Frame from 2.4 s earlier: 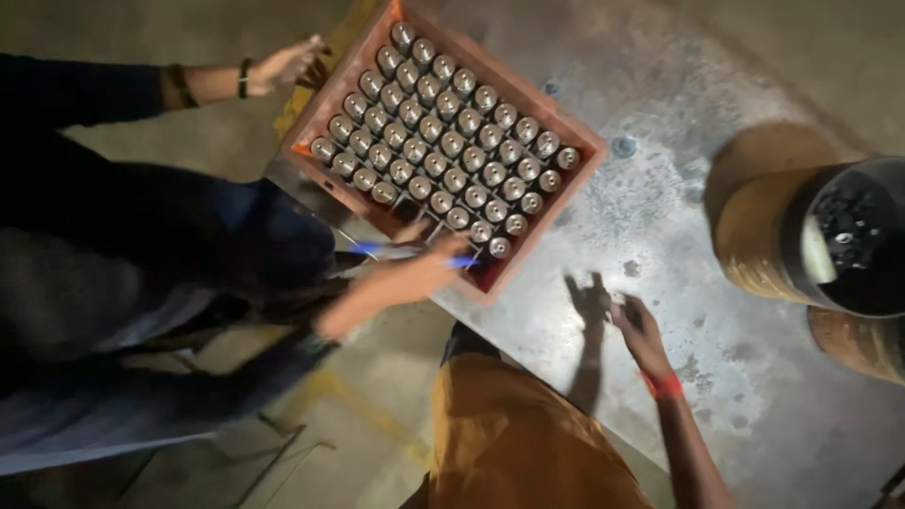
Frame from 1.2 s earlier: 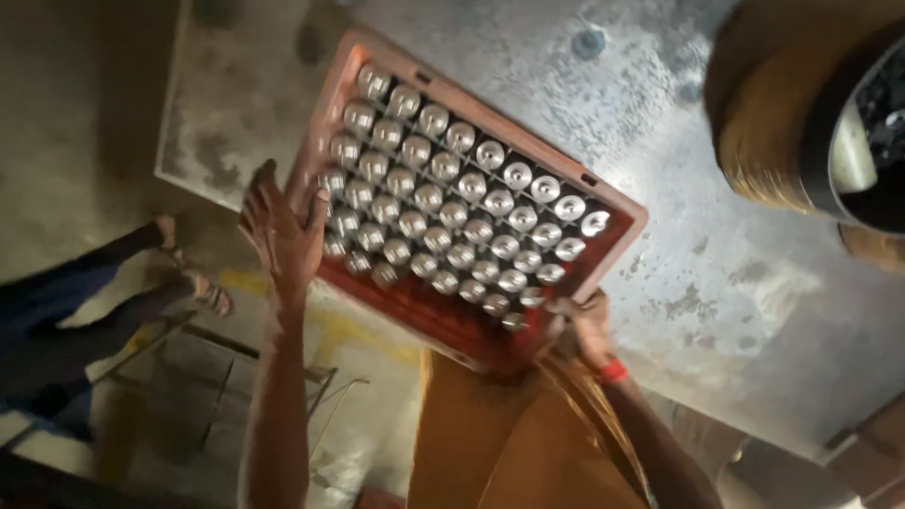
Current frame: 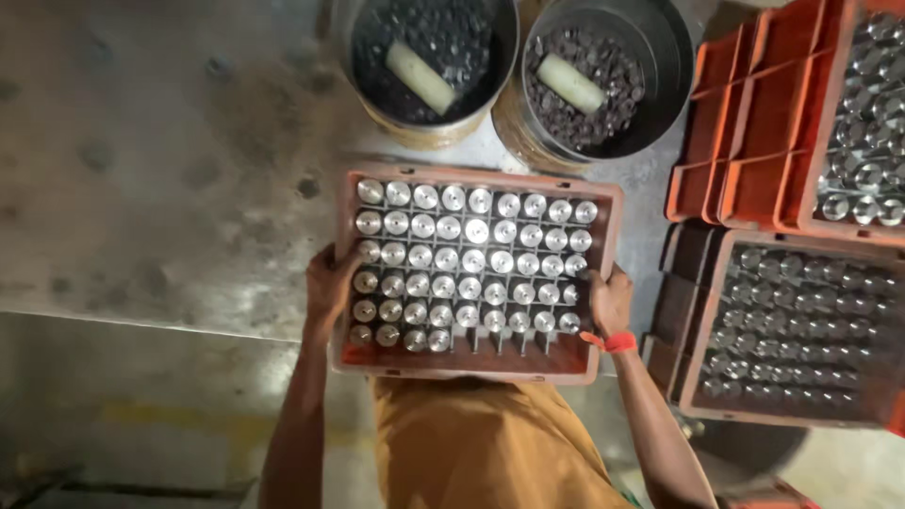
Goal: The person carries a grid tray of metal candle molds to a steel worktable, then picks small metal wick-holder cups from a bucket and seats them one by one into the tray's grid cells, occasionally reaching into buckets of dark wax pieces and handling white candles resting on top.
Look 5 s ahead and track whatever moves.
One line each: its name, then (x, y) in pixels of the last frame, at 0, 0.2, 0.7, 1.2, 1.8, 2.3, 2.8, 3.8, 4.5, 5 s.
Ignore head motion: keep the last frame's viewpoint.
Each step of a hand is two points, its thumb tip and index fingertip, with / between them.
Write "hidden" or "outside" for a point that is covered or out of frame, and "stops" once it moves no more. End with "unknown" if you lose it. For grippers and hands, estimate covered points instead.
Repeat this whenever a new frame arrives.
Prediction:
handful of small dark metal wick-holder cups: hidden hidden hidden hidden (405, 79) (412, 45) (439, 38) (370, 331) (356, 344) (351, 340)
left hand: (361, 246)/(354, 247) (355, 246)/(339, 246) (372, 238)/(354, 238) (379, 238)/(352, 237) (372, 237)/(349, 236) (359, 233)/(335, 226) (351, 227)/(334, 220) (354, 314)/(368, 312) (347, 324)/(354, 303) (333, 324)/(350, 322)
right hand: (591, 268)/(597, 260) (586, 264)/(609, 253) (539, 96)/(550, 82) (364, 87)/(379, 70) (388, 77)/(379, 60) (388, 44)/(389, 24) (406, 17)/(422, 25) (388, 313)/(387, 299) (375, 331)/(371, 313) (380, 300)/(378, 290)

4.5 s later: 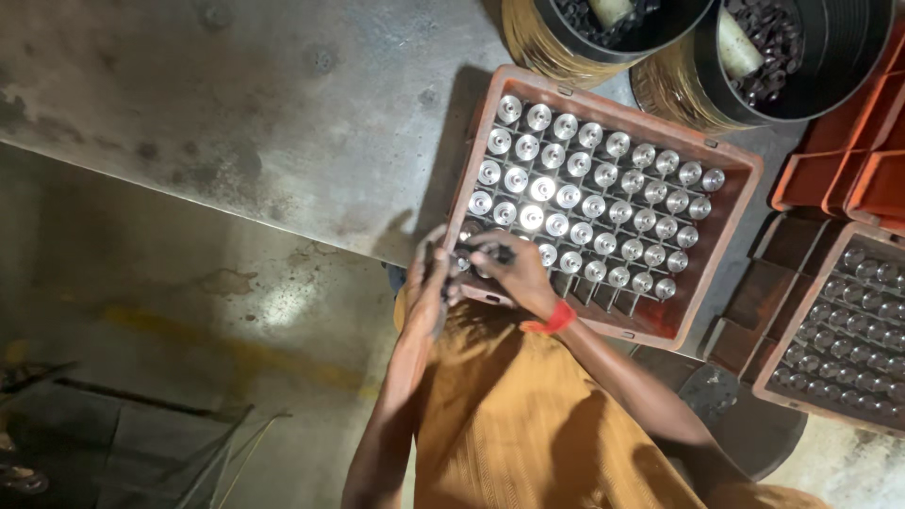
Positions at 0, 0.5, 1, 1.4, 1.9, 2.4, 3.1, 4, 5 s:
handful of small dark metal wick-holder cups: (447, 274) (439, 271) (442, 273) (472, 272) (445, 266) (470, 261) (453, 260) (458, 261) (448, 268)
left hand: (446, 252)/(449, 234) (424, 251)/(440, 253) (432, 247)/(445, 250) (477, 257)/(478, 236) (435, 243)/(449, 245) (481, 249)/(484, 248) (454, 235)/(469, 226) (454, 238)/(468, 219) (440, 240)/(454, 237)
right hand: (471, 264)/(468, 246) (474, 236)/(474, 226) (465, 236)/(470, 229) (489, 273)/(478, 261) (480, 204)/(480, 195) (487, 256)/(478, 246) (496, 195)/(497, 172) (504, 154)/(511, 132) (515, 114)/(512, 90)

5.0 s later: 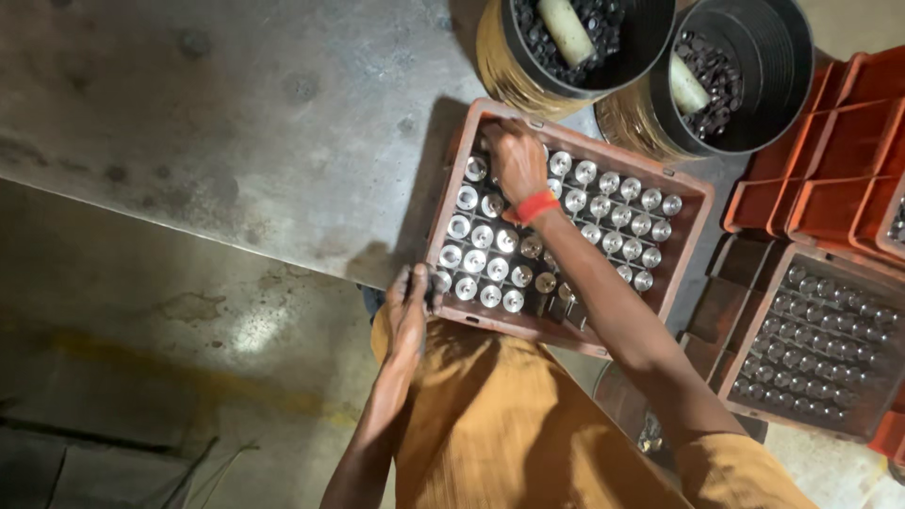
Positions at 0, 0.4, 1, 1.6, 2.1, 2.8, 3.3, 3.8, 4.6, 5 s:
handful of small dark metal wick-holder cups: (426, 293) (454, 294) (437, 296) (440, 299) (440, 291) (418, 291) (383, 284) (392, 278) (442, 277) (438, 277)
left hand: (418, 265)/(431, 262) (461, 277)/(470, 266) (431, 278)/(448, 274) (438, 280)/(443, 276) (456, 277)/(460, 268) (419, 266)/(426, 267) (381, 258)/(387, 257) (393, 252)/(402, 251) (436, 254)/(448, 257) (427, 250)/(450, 247)
right hand: (488, 144)/(484, 122) (474, 293)/(468, 279) (474, 309)/(462, 289) (490, 277)/(489, 258) (474, 293)/(474, 263) (492, 257)/(485, 229) (514, 78)/(513, 46) outside/(585, 8) (504, 215)/(497, 196) (493, 222)/(494, 198)

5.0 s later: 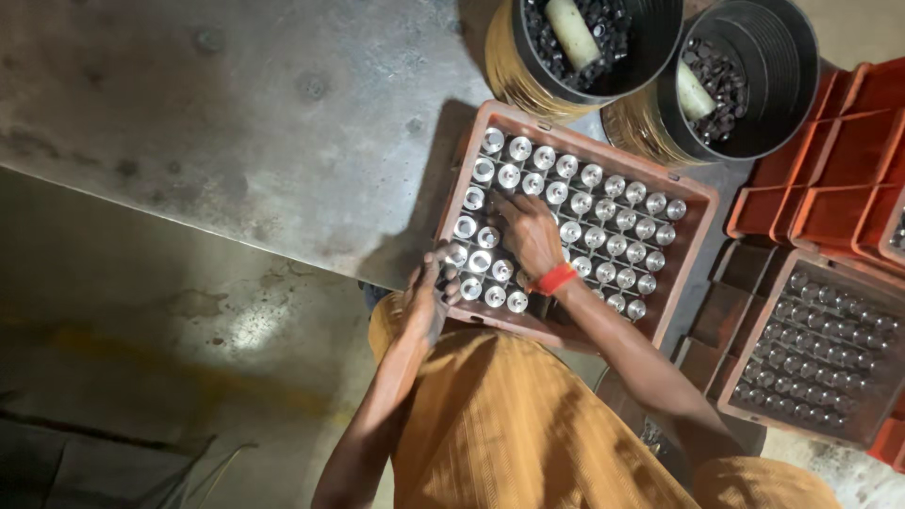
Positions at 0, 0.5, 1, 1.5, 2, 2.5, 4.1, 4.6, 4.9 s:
handful of small dark metal wick-holder cups: (443, 280) (456, 281) (450, 275) (456, 275) (436, 281) (455, 298) (345, 346) (365, 400) (348, 325)
left hand: (432, 253)/(455, 250) (455, 255)/(464, 257) (450, 247)/(462, 246) (465, 255)/(467, 242) (431, 255)/(451, 261) (454, 278)/(458, 271) (331, 323)/(343, 318) (361, 358)/(361, 361) (339, 301)/(340, 295)
right hand: (498, 226)/(500, 202) (511, 201)/(511, 190) (519, 193)/(508, 181) (492, 231)/(490, 217) (520, 158)/(519, 141) (502, 297)/(500, 283) (570, 54)/(574, 44) unknown

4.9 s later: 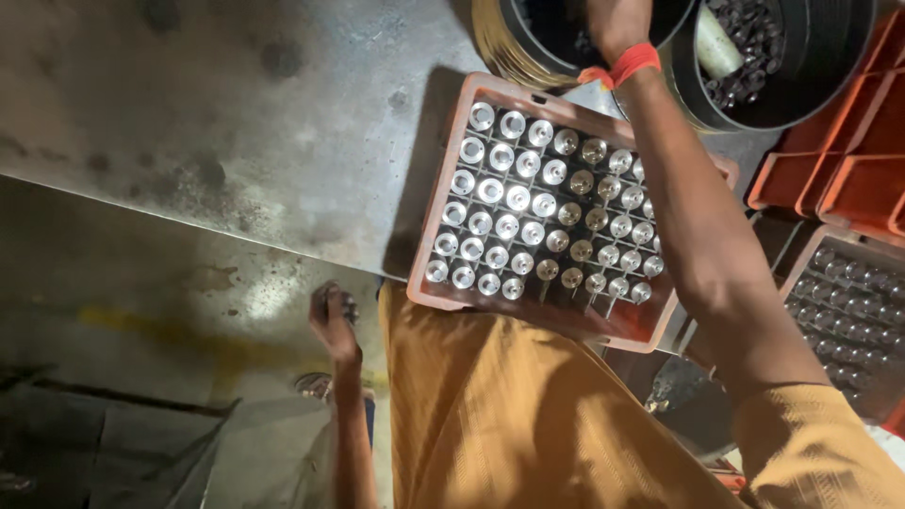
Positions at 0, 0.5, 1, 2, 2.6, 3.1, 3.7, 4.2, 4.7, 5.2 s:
handful of small dark metal wick-holder cups: (345, 307) (503, 273) (511, 296) (462, 268) (460, 276) (479, 265) (462, 257) (478, 242) (463, 252) (478, 274)
left hand: (334, 284)/(336, 277) (491, 239)/(520, 239) (497, 272)/(518, 270) (484, 255)/(486, 247) (457, 245)/(465, 251) (497, 252)/(488, 228) (461, 228)/(463, 228) (488, 222)/(492, 206) (465, 225)/(480, 218) (484, 250)/(492, 244)

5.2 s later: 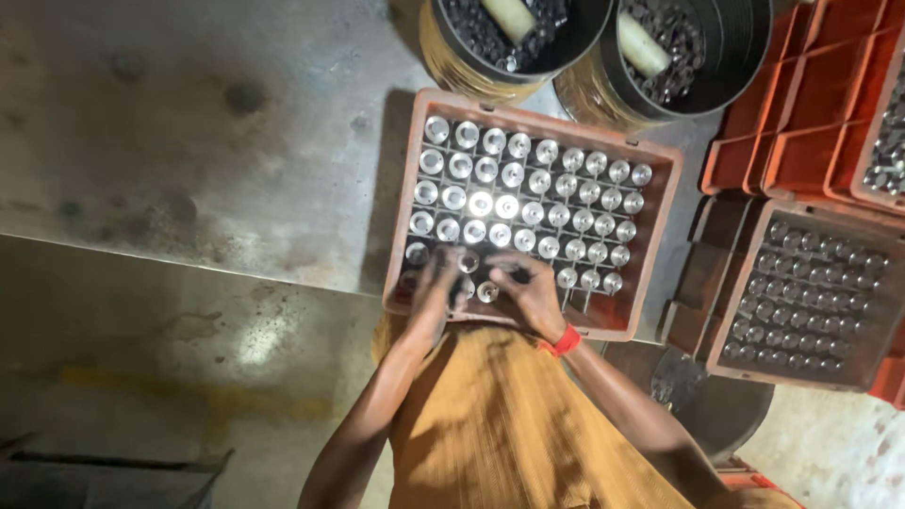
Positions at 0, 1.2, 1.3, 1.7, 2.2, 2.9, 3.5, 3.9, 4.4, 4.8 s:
handful of small dark metal wick-holder cups: (452, 283) (441, 286) (442, 284) (454, 282) (454, 272) (454, 276) (449, 278) (456, 266) (459, 258) (437, 263)
left hand: (455, 259)/(464, 253) (444, 261)/(450, 264) (445, 257)/(452, 263) (461, 260)/(467, 254) (470, 257)/(474, 247) (457, 250)/(468, 249) (449, 245)/(461, 248) (460, 244)/(460, 224) (458, 239)/(461, 222) (437, 239)/(444, 234)
right hand: (491, 280)/(488, 269) (491, 285)/(489, 263) (492, 281)/(489, 260) (504, 257)/(502, 240) (491, 273)/(494, 244) (507, 231)/(509, 206) (516, 198)/(514, 182) (505, 215)/(508, 194) (506, 223)/(504, 210) (517, 165)/(515, 153)

